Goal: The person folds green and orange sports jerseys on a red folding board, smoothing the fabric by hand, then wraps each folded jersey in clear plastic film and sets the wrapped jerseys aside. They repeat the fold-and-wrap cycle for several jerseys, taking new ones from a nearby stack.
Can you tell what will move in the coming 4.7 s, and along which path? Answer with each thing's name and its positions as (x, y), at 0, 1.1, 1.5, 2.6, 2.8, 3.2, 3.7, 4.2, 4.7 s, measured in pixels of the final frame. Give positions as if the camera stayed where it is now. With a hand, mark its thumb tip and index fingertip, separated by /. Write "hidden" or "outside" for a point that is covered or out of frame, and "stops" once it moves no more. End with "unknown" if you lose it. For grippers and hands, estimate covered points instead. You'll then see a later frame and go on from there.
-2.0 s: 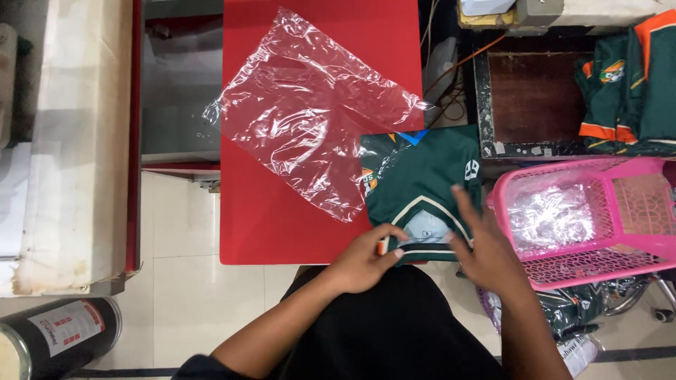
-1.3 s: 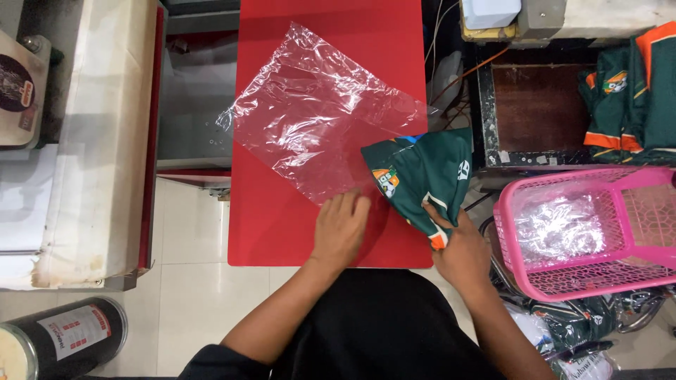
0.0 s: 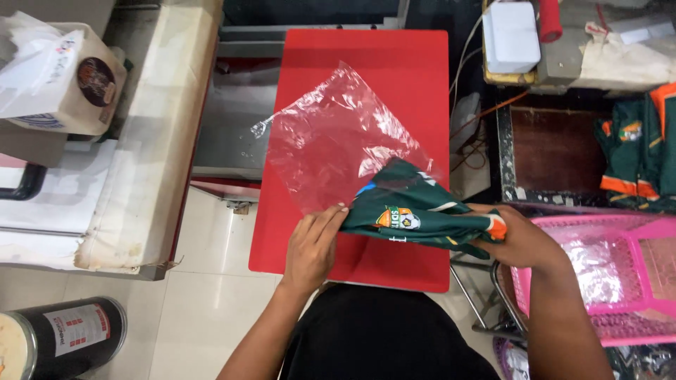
clear plastic bag: (343, 142) (334, 135) (339, 144) (352, 159) (352, 154) (375, 134) (373, 137) (373, 134) (375, 130)
green and orange jersey: (417, 211) (342, 158) (342, 151) (338, 138) (334, 130) (374, 115) stops
left hand: (332, 228)/(342, 207) (354, 227)/(359, 199) (354, 238)/(365, 212) (321, 191)/(326, 199) (325, 173)/(324, 162) (421, 178)/(414, 149) (320, 196)/(312, 185) (347, 205)/(330, 190) (337, 192)/(340, 195)
right hand: (466, 244)/(449, 219) (377, 227)/(370, 195) (351, 191)/(342, 167) (364, 190)/(361, 162) (348, 172)/(347, 141) (409, 163)/(384, 145) (367, 220)/(373, 186) (379, 202)/(373, 186) (383, 196)/(377, 183)

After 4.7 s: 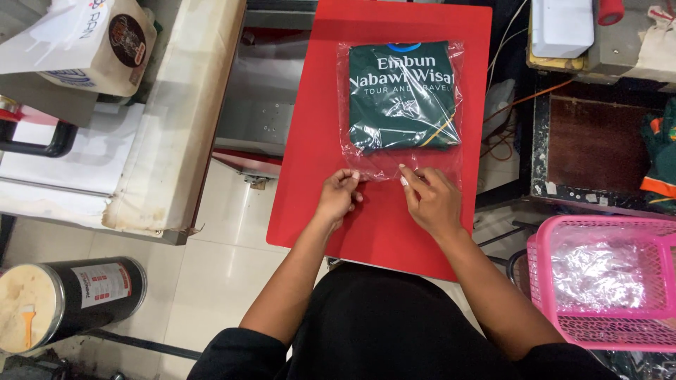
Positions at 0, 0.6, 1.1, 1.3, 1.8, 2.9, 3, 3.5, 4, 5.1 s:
clear plastic bag: (402, 111) (400, 119) (399, 125) (400, 127) (400, 126) (400, 126) (400, 125) (400, 125) (400, 160) (397, 171)
green and orange jersey: (402, 96) (402, 98) (402, 98) (403, 100) (404, 101) (403, 100) (404, 99) (404, 98) (401, 134) (400, 145)
left hand: (357, 173)/(360, 176) (336, 196)/(338, 202) (331, 204)/(330, 205) (336, 205)/(328, 196) (336, 208)/(330, 198) (335, 194)/(336, 198) (333, 193)/(333, 196) (332, 192)/(333, 197) (325, 231)/(325, 238) (340, 251)/(351, 240)
right hand: (406, 180)/(401, 167) (406, 199)/(403, 187) (435, 220)/(441, 208) (450, 212)/(475, 191) (450, 207)/(468, 192) (461, 195)/(465, 196) (462, 194)/(467, 197) (463, 190)/(466, 195) (470, 236)/(470, 230) (461, 238)/(464, 237)

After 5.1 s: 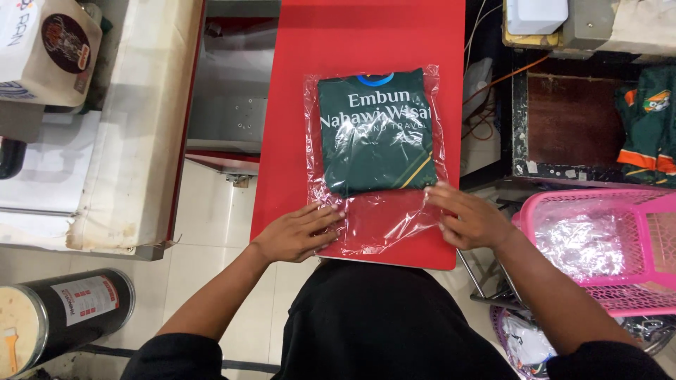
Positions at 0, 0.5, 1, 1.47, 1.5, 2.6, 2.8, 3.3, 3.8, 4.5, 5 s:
clear plastic bag: (376, 158) (374, 133) (373, 131) (376, 133) (375, 134) (375, 133) (374, 133) (374, 132) (373, 135) (374, 133) (378, 127)
left hand: (324, 245)/(335, 232) (309, 156)/(314, 163) (360, 141)/(345, 109) (405, 151)/(388, 103) (405, 150)/(388, 102) (399, 145)/(386, 104) (391, 141)/(382, 104) (392, 143)/(382, 104) (389, 145)/(380, 105) (331, 130)/(330, 113) (350, 174)/(354, 160)
right hand: (444, 221)/(447, 220) (449, 147)/(442, 158) (443, 143)/(440, 161) (440, 147)/(443, 163) (439, 147)/(443, 161) (403, 133)/(417, 96) (387, 134)/(391, 99) (388, 137)/(393, 105) (387, 138)/(392, 106) (446, 120)/(432, 103) (459, 191)/(471, 151)

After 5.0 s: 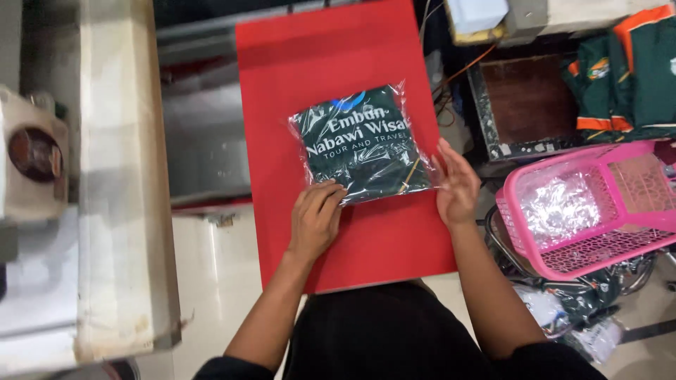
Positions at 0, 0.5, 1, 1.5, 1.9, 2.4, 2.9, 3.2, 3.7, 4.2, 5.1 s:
clear plastic bag: (361, 146) (355, 199) (395, 215) (600, 267) (660, 294) (673, 281) (673, 281) (673, 281) hidden hidden hidden
green and orange jersey: (361, 146) (355, 199) (395, 215) (600, 267) (660, 294) (673, 281) (673, 281) (673, 281) hidden hidden hidden
green and orange jersey: (646, 69) (646, 69) (646, 69) (646, 69) (646, 69) (646, 69) (650, 63) (675, 79) (595, 195) (498, 202) (332, 196)
left hand: (344, 195)/(346, 181) (324, 157)/(284, 136) (356, 207)/(342, 185) (583, 250)/(571, 226) (609, 286)/(603, 275) (487, 269)/(476, 263) (549, 242)/(540, 234) (597, 170)/(594, 161) (569, 175)/(582, 166) (434, 162)/(445, 153) (279, 191)/(306, 175)
right hand: (446, 185)/(447, 146) (407, 214)/(409, 201) (430, 228)/(422, 216) (619, 294)/(618, 271) outside (674, 225)/outside (668, 108)/(660, 79) outside/(666, 110) (643, 245)/(635, 208) (541, 198)/(527, 190) (322, 181)/(318, 163)

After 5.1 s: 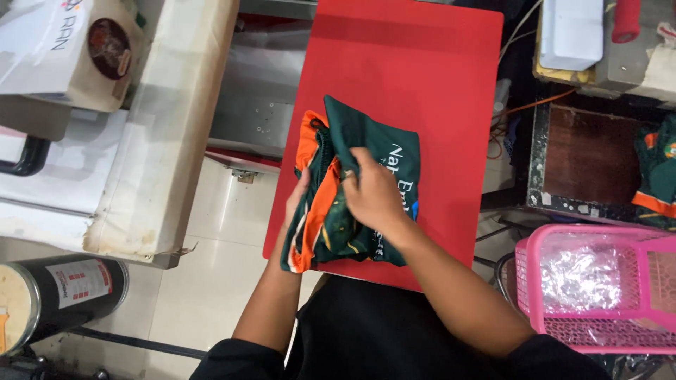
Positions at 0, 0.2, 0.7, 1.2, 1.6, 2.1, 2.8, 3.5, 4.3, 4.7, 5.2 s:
green and orange jersey: (354, 190) (376, 188) (380, 206) (381, 205) (377, 202) (381, 203) (364, 238) (386, 204) (382, 182) stops
green shorts with orange stripe: hidden hidden hidden hidden hidden hidden (374, 211) (374, 211) (380, 188) (386, 185) (390, 199)
left hand: (304, 169)/(335, 161) (289, 163)/(319, 154) (265, 161)/(274, 159) (336, 187)/(316, 161) (322, 182)/(309, 158) (314, 186)/(317, 173) (289, 340)/(297, 328) (305, 110)/(305, 118) (315, 145)/(310, 112) (315, 188)/(293, 165) (308, 214)/(297, 191)
right hand: (349, 173)/(351, 154) (452, 185)/(451, 167) (500, 224)/(500, 205) (456, 217)/(458, 200) (529, 236)/(537, 223) (474, 217)/(474, 208) (449, 343)/(447, 337) (537, 175)/(530, 167) (468, 176)/(479, 143) (488, 181)/(490, 172) (499, 189)/(500, 180)

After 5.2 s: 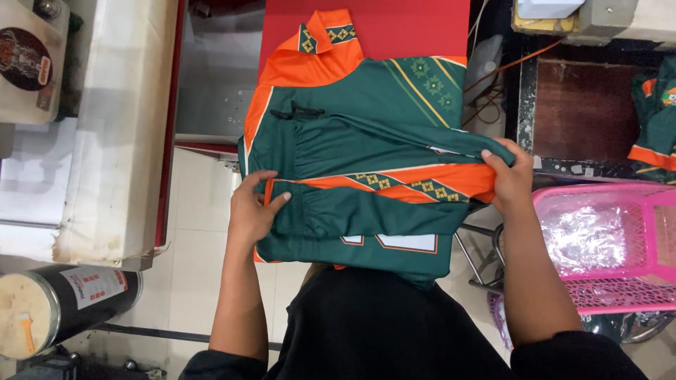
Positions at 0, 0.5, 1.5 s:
green shorts with orange stripe: (375, 174) (371, 179) (374, 189)
left hand: (288, 198)/(274, 175) (284, 156)/(277, 137) (316, 222)/(305, 179)
right hand: (485, 154)/(486, 144) (477, 165)/(478, 141) (470, 219)/(484, 174)

